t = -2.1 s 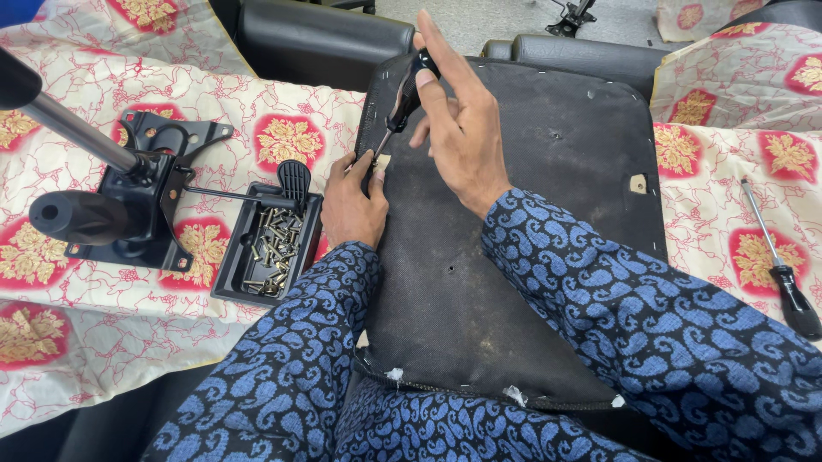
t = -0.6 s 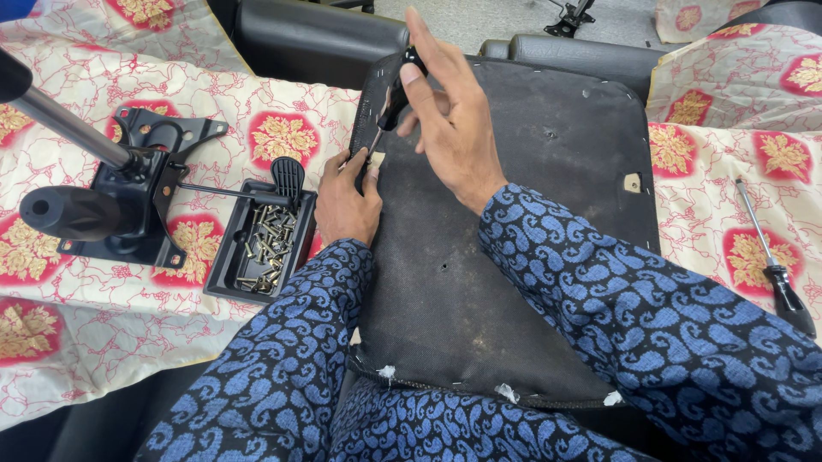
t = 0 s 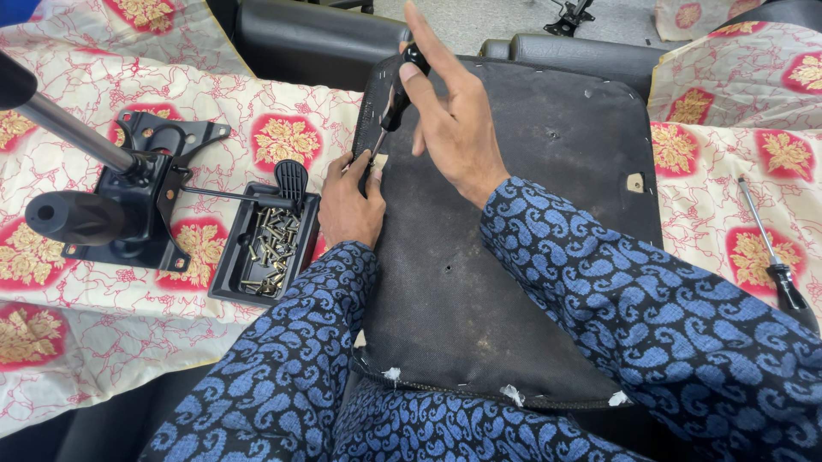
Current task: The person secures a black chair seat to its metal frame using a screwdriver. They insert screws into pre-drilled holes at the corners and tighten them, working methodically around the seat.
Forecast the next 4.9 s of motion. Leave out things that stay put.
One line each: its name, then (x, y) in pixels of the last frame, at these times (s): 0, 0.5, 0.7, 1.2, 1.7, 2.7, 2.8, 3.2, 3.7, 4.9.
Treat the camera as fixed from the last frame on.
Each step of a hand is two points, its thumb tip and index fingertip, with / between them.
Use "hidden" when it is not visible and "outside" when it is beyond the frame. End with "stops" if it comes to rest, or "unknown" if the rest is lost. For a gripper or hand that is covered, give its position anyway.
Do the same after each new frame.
black-handled screwdriver: (396, 104) (390, 110) (387, 106) (380, 104) (391, 100) (382, 105) (387, 105) (384, 105) (373, 107) (382, 103)
right hand: (399, 70)/(404, 9) (399, 79)/(395, 31) (398, 77)/(395, 13) (389, 74)/(389, 11) (402, 67)/outside (389, 71)/(391, 17) (392, 74)/(397, 16) (390, 66)/(391, 12) (376, 72)/(376, 17) (389, 69)/(387, 16)

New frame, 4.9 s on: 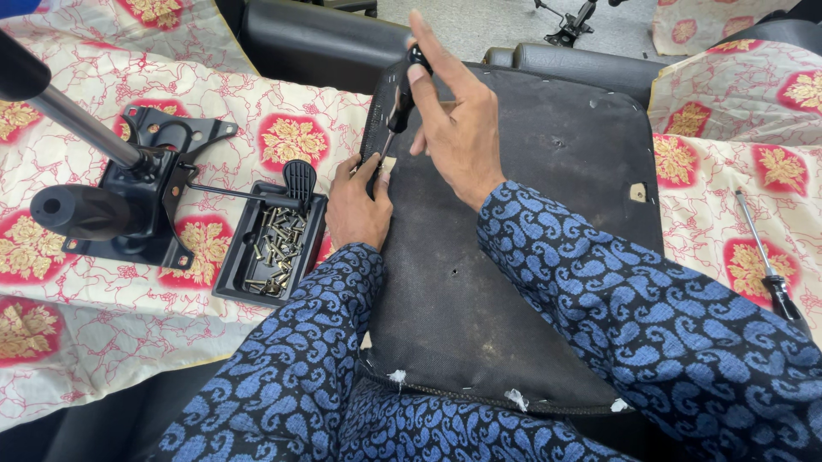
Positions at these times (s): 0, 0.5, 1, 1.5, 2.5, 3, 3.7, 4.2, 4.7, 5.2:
right hand: (412, 74)/(413, 21) (404, 81)/(408, 26) (427, 85)/(431, 25) (417, 82)/(416, 30) (411, 78)/(408, 18) (420, 66)/(419, 15) (403, 74)/(402, 33) (405, 72)/(403, 16) (417, 70)/(417, 14) (412, 64)/(409, 8)

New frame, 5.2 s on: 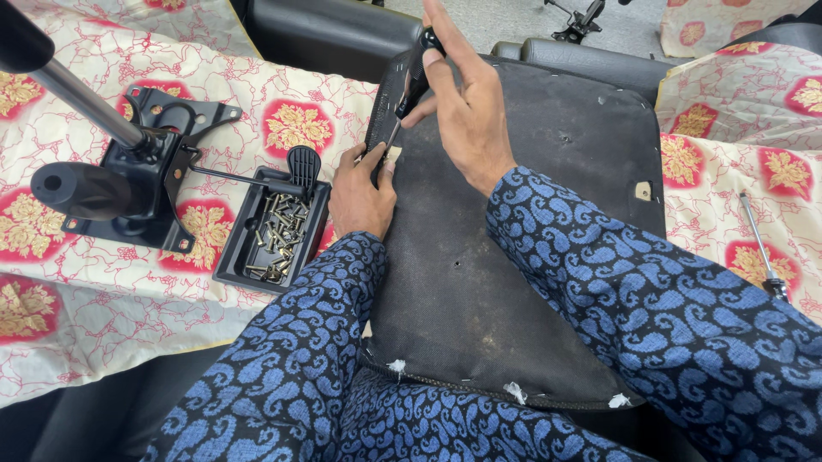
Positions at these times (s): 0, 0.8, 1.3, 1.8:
right hand: (425, 52)/outside (407, 69)/(414, 12) (413, 68)/(419, 17) (417, 69)/(418, 22)

